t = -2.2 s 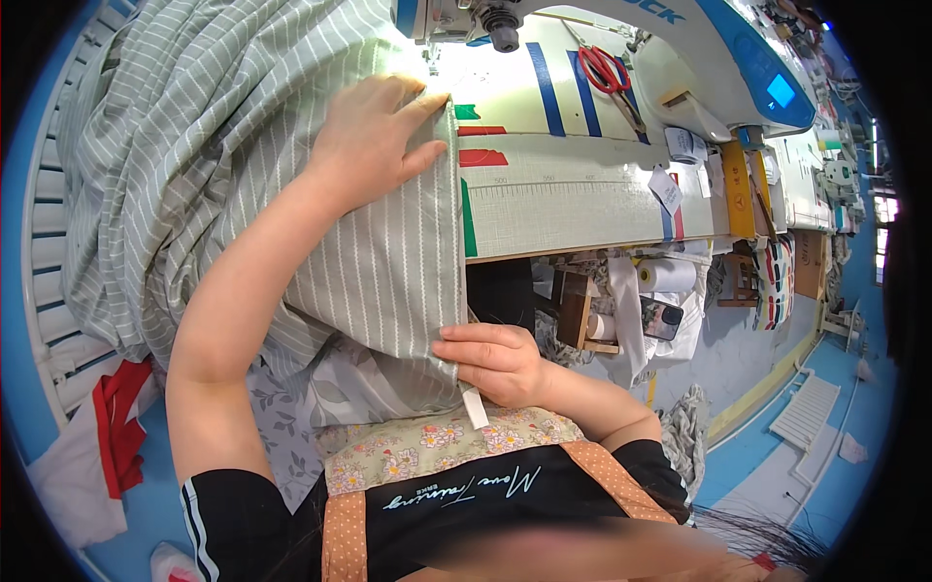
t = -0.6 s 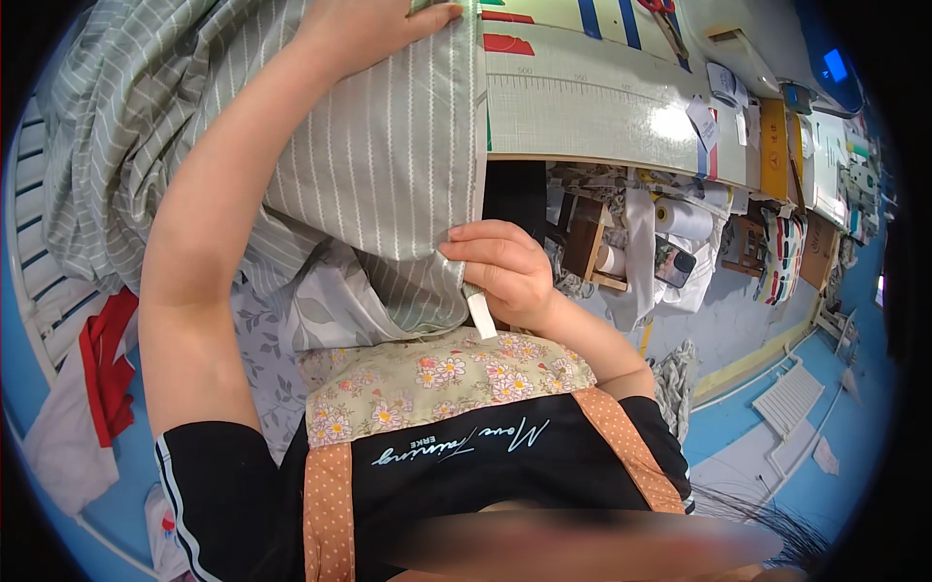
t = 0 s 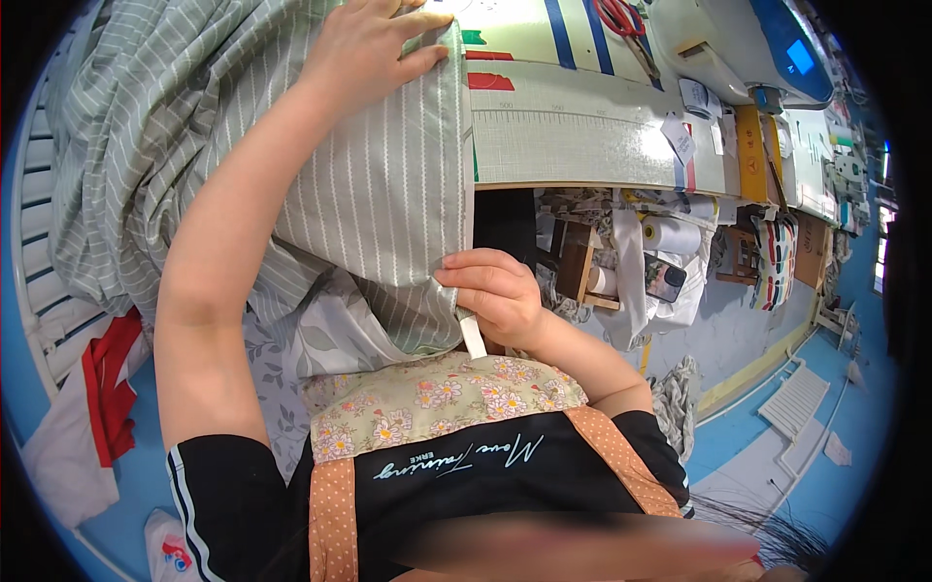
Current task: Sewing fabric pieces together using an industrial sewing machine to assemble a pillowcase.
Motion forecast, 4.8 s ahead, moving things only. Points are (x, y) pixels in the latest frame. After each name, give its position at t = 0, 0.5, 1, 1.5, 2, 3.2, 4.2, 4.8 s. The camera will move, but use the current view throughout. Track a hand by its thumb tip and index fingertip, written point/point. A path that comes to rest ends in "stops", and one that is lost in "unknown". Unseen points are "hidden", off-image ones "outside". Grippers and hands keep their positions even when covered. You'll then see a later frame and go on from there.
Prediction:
grey-green striped fabric: (306, 153) (301, 136) (310, 119) (317, 108) (323, 99) (336, 62) (284, 102) (292, 124)
small white fabric label: (472, 336) (471, 336) (469, 347) (475, 326) (488, 298) (486, 164) (493, 123) (485, 105)
left hand: (437, 55)/(435, 21) (425, 28)/(420, 10) outside outside outside outside outside (318, 62)/(305, 19)
right hand: (455, 301)/(453, 289) (457, 300)/(455, 291) (459, 313)/(455, 304) (467, 293)/(458, 284) (478, 268)/(467, 256) (490, 145)/(480, 135) (488, 100)/(480, 98) (488, 91)/(472, 84)

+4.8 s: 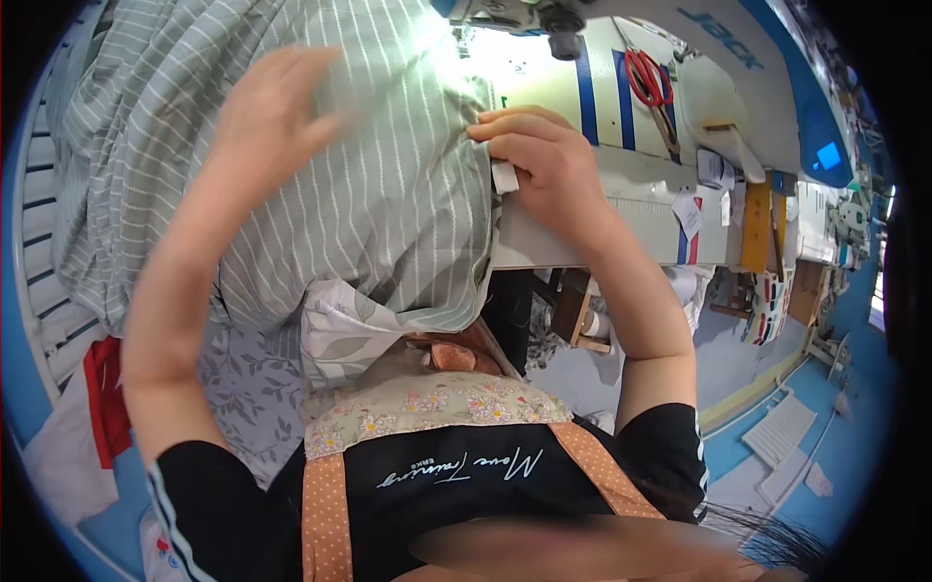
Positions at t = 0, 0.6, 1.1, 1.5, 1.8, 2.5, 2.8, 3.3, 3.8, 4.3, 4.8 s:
grey-green striped fabric: (306, 175) (270, 179) (275, 165) (274, 156) (282, 144) (293, 131) (302, 126) (299, 133) (299, 139) (294, 143) (283, 155)
red-handled scissors: (644, 73) (644, 73) (644, 73) (644, 73) (644, 73) (644, 73) (644, 73) (635, 63) (630, 99) (500, 207) (502, 202)
small white fabric label: (504, 176) (491, 205) (491, 205) (491, 205) (491, 205) (491, 205) (491, 205) (491, 205) (491, 205) hidden hidden
left hand: (334, 103)/(323, 53) (167, 131)/(146, 130) (193, 68)/(165, 55) (421, 201)/(441, 176) (449, 159)/(456, 134) (442, 172)/(460, 142) (431, 176)/(454, 157) (432, 200)/(452, 190) (438, 211)/(453, 192) (439, 206)/(453, 194) (438, 203)/(462, 193)
right hand: (507, 156)/(492, 149) (467, 298)/(449, 289) (419, 322)/(421, 302) (432, 322)/(426, 307) (440, 322)/(427, 307) (487, 225)/(484, 205) (501, 204)/(495, 189) (635, 60)/(644, 51) (639, 113)/(637, 79) (506, 225)/(501, 187) (512, 218)/(511, 174)

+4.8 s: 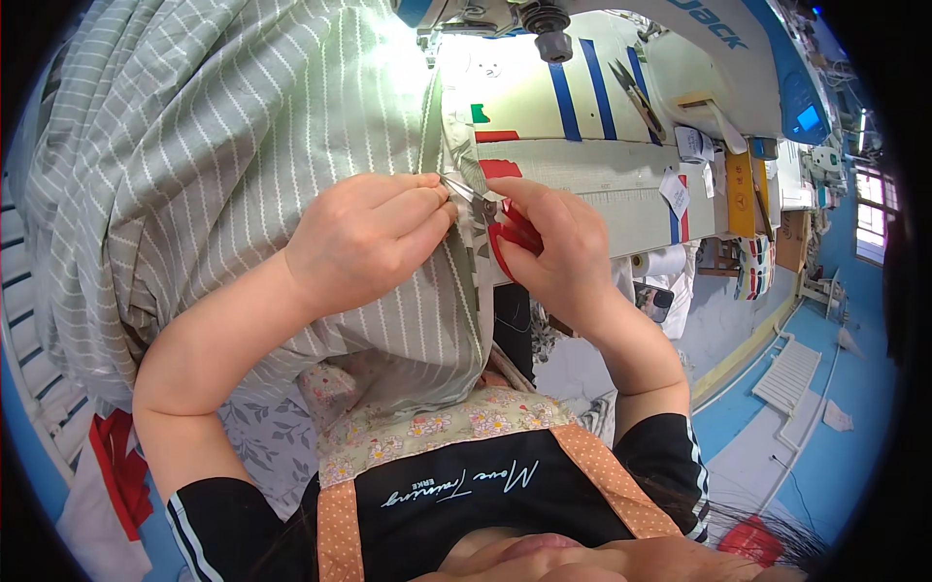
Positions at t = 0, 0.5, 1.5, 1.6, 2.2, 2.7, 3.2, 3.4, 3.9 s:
red-handled scissors: (498, 218) (499, 218) (496, 213) (495, 214) (491, 213) (489, 222) (526, 181) (522, 175) (516, 170)
left hand: (427, 225)/(451, 212) (423, 230)/(449, 213) (432, 228)/(438, 217) (434, 226)/(439, 217) (431, 228)/(438, 216) (429, 242)/(440, 225) (428, 257)/(453, 232) (420, 253)/(459, 228) (412, 250)/(449, 215)
right hand: (505, 228)/(499, 184) (510, 217)/(504, 178) (506, 222)/(502, 183) (503, 219)/(500, 183) (498, 213)/(494, 181) (481, 235)/(478, 192) (548, 200)/(525, 164) (546, 196)/(520, 160) (546, 194)/(514, 153)

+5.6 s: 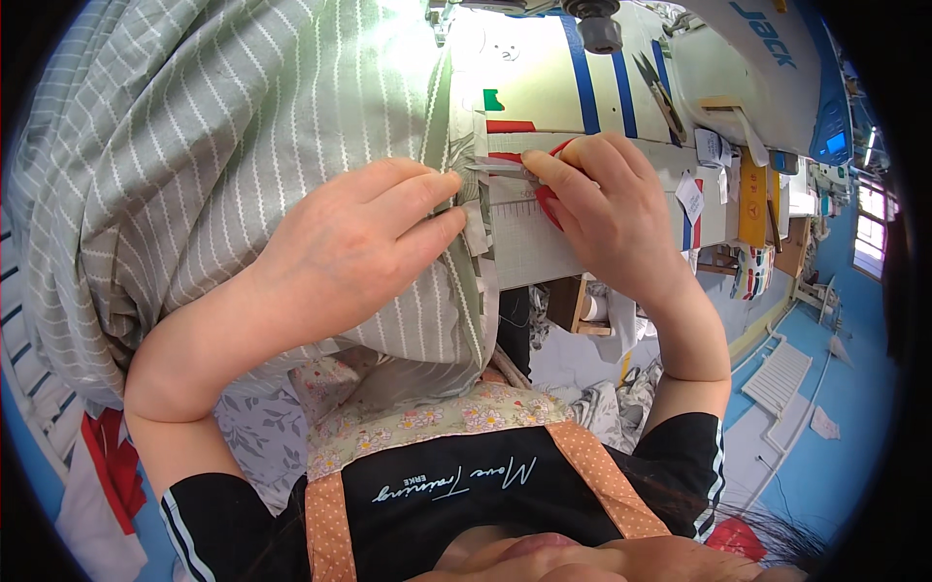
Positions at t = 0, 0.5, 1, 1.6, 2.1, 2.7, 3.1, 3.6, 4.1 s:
red-handled scissors: (532, 172) (522, 167) (524, 167) (548, 163) (528, 183) (524, 177) (536, 166) (533, 192) (525, 197)
right hand: (559, 194)/(532, 159) (551, 189)/(522, 152) (552, 189)/(523, 154) (560, 182)/(538, 142) (554, 206)/(525, 170) (544, 202)/(523, 160) (554, 184)/(536, 140) (561, 217)/(534, 181) (549, 221)/(522, 184)

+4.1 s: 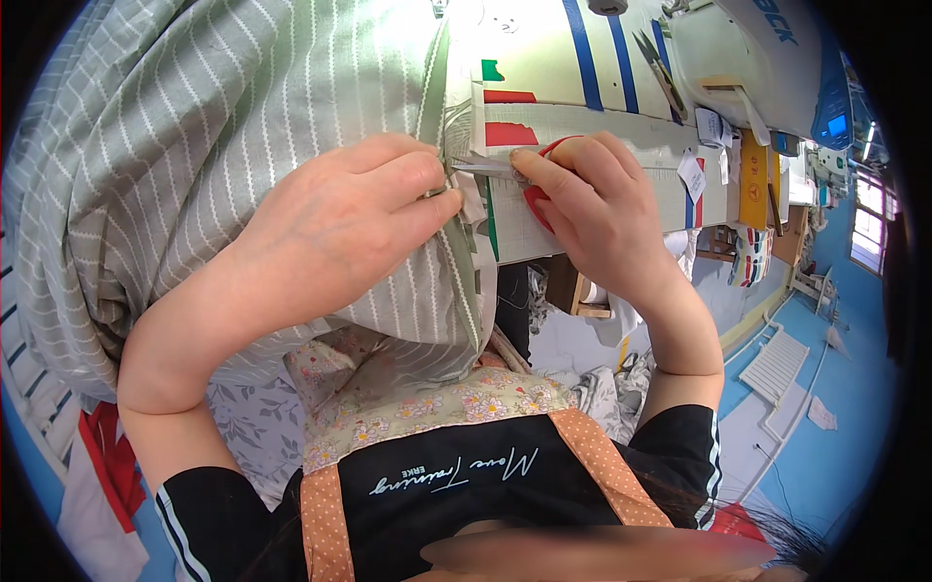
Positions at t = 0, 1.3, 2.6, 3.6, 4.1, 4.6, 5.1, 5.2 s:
grey-green striped fabric: (240, 169) (217, 152) (223, 154) (230, 159) (235, 153) (234, 152) (234, 161) (233, 163)
red-handled scissors: (521, 172) (530, 156) (552, 122) (562, 117) (531, 170) (534, 168) (529, 162) (528, 162)
small white fabric label: (470, 199) (485, 99) (439, 176) (444, 184) (442, 180) (463, 183) stops
left hand: (401, 224)/(443, 201) (458, 117)/(460, 122) (420, 184)/(440, 167) (417, 197)/(443, 176) (408, 190)/(433, 163) (405, 193)/(447, 172) (399, 202)/(442, 181) (398, 202)/(442, 183)
right hand: (546, 197)/(518, 158) (501, 188)/(519, 119) (552, 135)/(555, 96) (568, 134)/(567, 97) (548, 198)/(531, 159) (553, 197)/(539, 156) (552, 193)/(529, 153) (553, 191)/(528, 152)

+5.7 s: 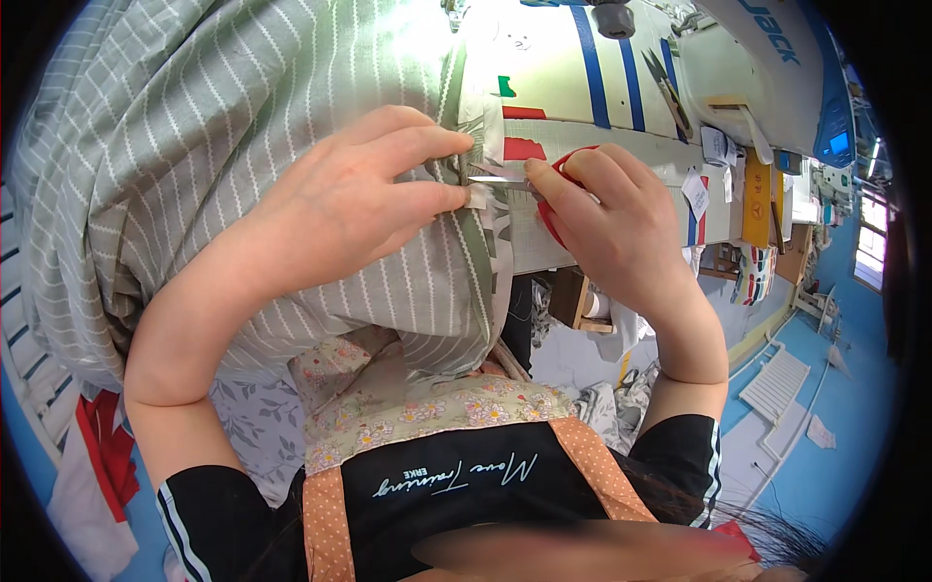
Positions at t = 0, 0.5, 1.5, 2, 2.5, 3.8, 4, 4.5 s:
red-handled scissors: (536, 185) (536, 180) (526, 179) (532, 193) (535, 175) (672, 123) stops
right hand: (564, 210)/(535, 169) (566, 207)/(537, 164) (552, 201)/(528, 163) (559, 214)/(533, 175) (565, 198)/(538, 160) (564, 146)/(571, 130) (474, 164)/(492, 147) (524, 233)/(518, 217)

